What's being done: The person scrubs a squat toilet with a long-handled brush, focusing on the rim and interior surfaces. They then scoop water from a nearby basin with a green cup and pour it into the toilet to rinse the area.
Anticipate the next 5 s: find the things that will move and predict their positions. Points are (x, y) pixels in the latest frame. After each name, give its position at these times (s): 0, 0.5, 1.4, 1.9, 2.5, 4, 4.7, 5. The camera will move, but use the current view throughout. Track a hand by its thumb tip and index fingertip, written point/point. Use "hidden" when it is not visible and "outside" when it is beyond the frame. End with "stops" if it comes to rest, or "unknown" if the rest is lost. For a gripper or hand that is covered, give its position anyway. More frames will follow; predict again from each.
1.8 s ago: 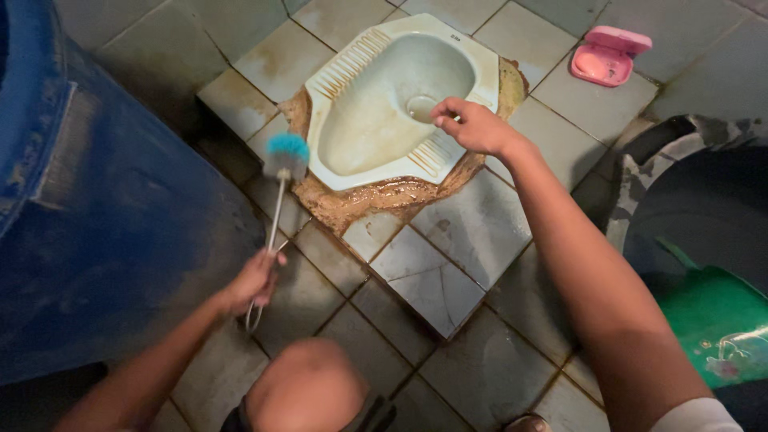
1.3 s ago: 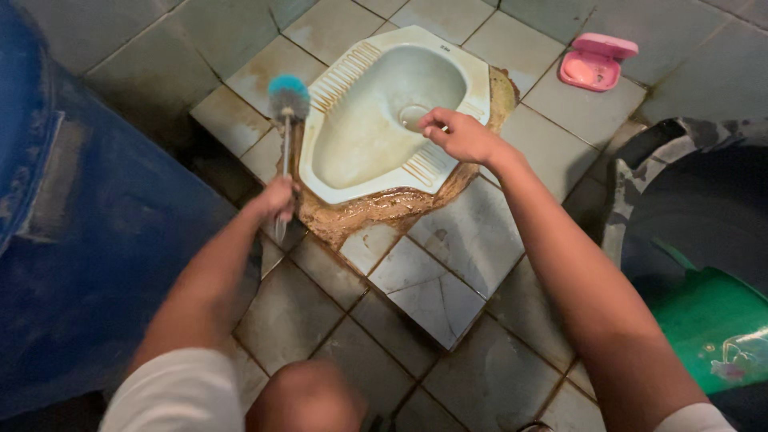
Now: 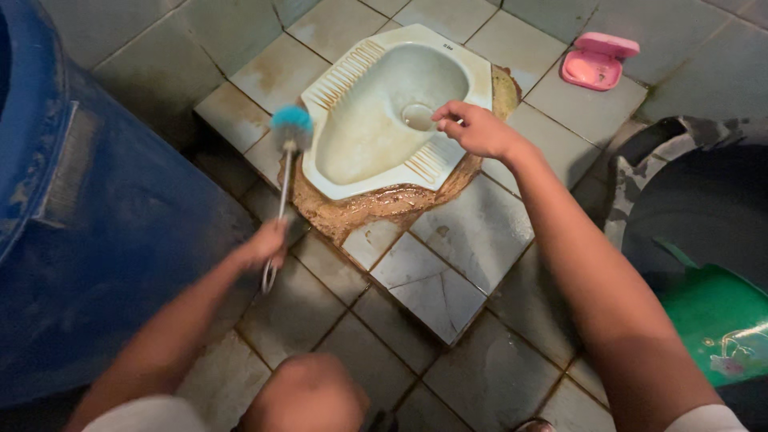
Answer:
long-handled toilet brush with blue and grey bristles: (286, 182) (288, 174) (294, 139) (286, 179) (290, 250) (371, 219) (381, 215) (359, 218)
left hand: (284, 220)/(286, 234) (286, 208)/(289, 218) (297, 172)/(297, 185) (284, 218)/(286, 226) (257, 298)/(250, 300) (333, 250)/(327, 253) (344, 242)/(336, 246) (319, 247)/(317, 245)
right hand: (442, 125)/(435, 118) (443, 128)/(436, 120) (449, 126)/(443, 120) (448, 125)/(441, 118) (450, 129)/(444, 121) (452, 136)/(446, 129) (456, 135)/(449, 126) (471, 130)/(462, 123)

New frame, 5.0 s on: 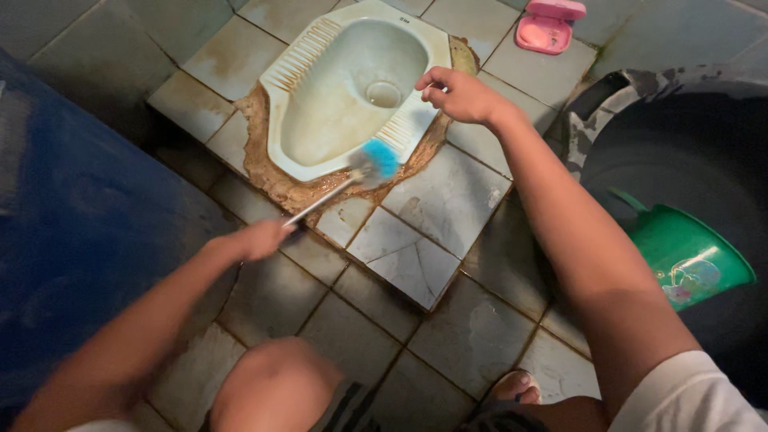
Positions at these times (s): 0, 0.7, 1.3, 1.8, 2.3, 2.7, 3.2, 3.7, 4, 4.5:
long-handled toilet brush with blue and grey bristles: (329, 196) (304, 201) (309, 207) (306, 209) (366, 206) (284, 225) (354, 193) (287, 224) (352, 187) (281, 218)
left hand: (291, 228)/(289, 227) (273, 237)/(266, 241) (273, 244)/(259, 254) (274, 246)/(267, 250) (332, 235)/(325, 240) (250, 263)/(242, 267) (318, 222)/(309, 228) (256, 263)/(248, 270) (317, 220)/(311, 221) (247, 257)/(238, 262)

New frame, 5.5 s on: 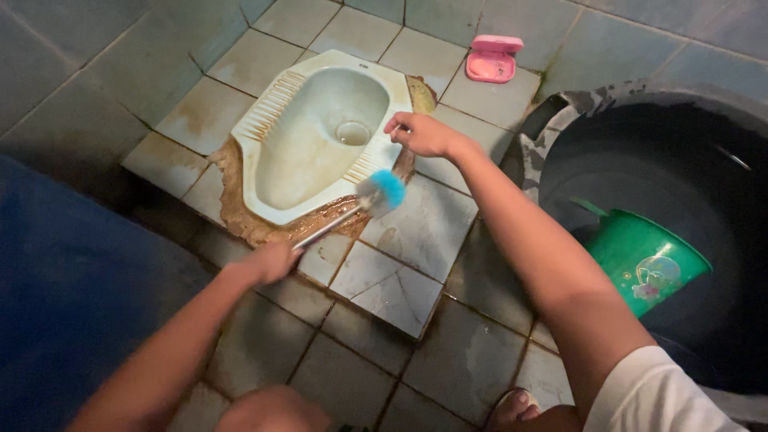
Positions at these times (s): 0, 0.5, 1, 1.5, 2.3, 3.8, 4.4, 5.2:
long-handled toilet brush with blue and grey bristles: (336, 222) (272, 262) (328, 229) (273, 261) (277, 258) (343, 221) (291, 255) (262, 271)
left hand: (301, 251)/(295, 252) (238, 304)/(229, 311) (293, 261)/(285, 263) (242, 305)/(231, 313) (238, 300)/(230, 303) (311, 251)/(307, 252) (261, 295)/(247, 308) (228, 318)/(221, 321)
right hand: (392, 136)/(387, 131) (396, 136)/(390, 132) (397, 136)/(391, 131) (393, 134)/(387, 130) (414, 128)/(409, 125) stops

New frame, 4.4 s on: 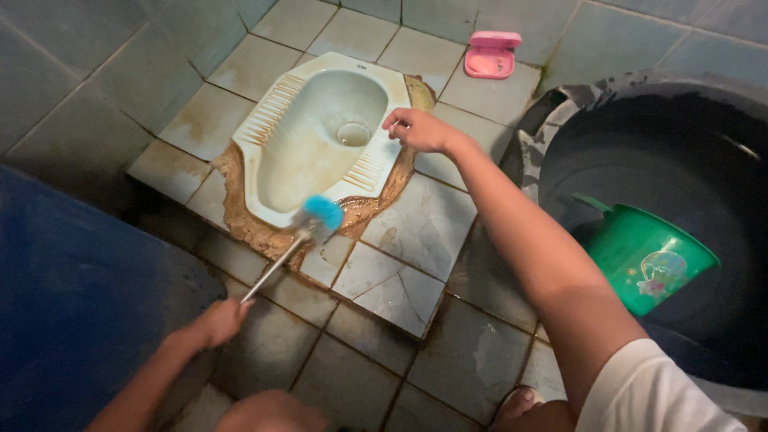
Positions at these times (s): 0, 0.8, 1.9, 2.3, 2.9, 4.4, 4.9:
long-handled toilet brush with blue and grey bristles: (280, 262) (252, 279) (258, 271) (332, 227) (318, 241) (370, 144) (323, 221)
left hand: (251, 303)/(237, 317) (218, 328)/(212, 331) (226, 315)/(215, 324) (300, 262)/(290, 267) (287, 281)/(272, 294) (339, 181)/(350, 159) (288, 265)/(300, 239)
right hand: (394, 130)/(387, 128) (394, 130)/(388, 127) (393, 133)/(386, 131) (401, 133)/(395, 131) (411, 130)/(404, 129) (420, 121)/(413, 120) (418, 124)/(410, 123)

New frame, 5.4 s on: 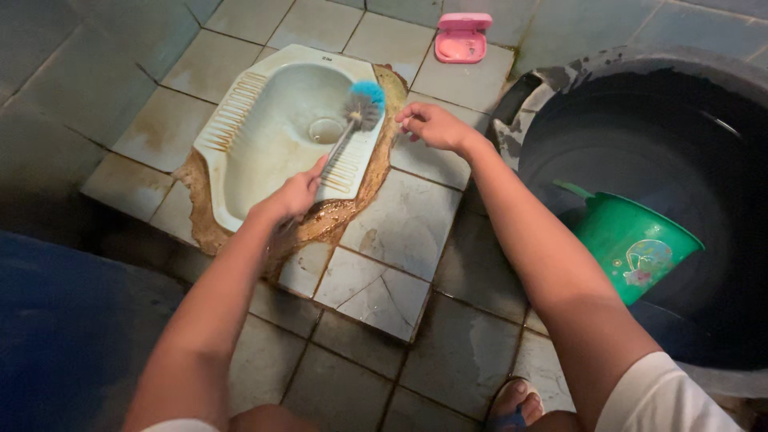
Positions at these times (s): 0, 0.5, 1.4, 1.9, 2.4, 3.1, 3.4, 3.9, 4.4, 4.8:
long-handled toilet brush with blue and grey bristles: (341, 144) (314, 213) (316, 228) (345, 149) (309, 218) (331, 174) (305, 227) (350, 155) (313, 225) (340, 158)
left hand: (313, 186)/(321, 162) (284, 259)/(294, 230) (286, 278)/(296, 247) (318, 192)/(327, 165) (276, 263)/(289, 230) (304, 219)/(311, 191) (277, 276)/(286, 244) (320, 198)/(332, 169) (283, 273)/(292, 242) (315, 199)/(322, 170)

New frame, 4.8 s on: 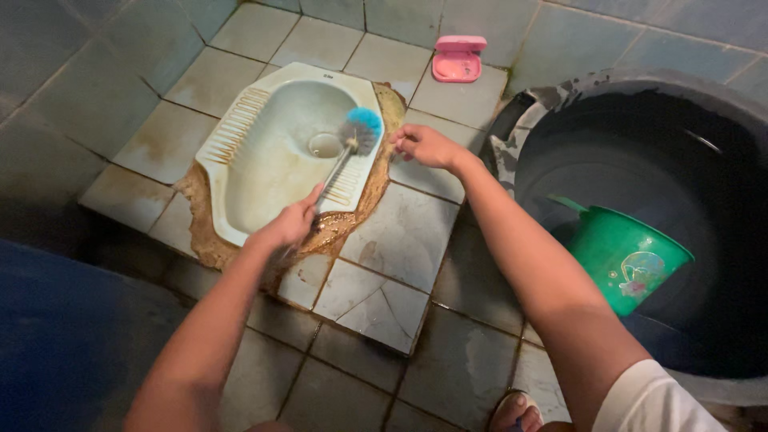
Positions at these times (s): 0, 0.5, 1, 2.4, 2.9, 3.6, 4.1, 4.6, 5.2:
long-handled toilet brush with blue and grey bristles: (337, 169) (316, 228) (344, 173) (330, 237) (358, 170) (268, 277) (232, 282) (277, 252) (294, 248)
left hand: (312, 208)/(320, 181) (288, 277)/(296, 246) (318, 212)/(330, 182) (287, 290)/(312, 248) (324, 202)/(340, 176) (230, 342)/(238, 307) (191, 349)/(202, 306) (234, 305)/(249, 268) (259, 295)/(275, 257)

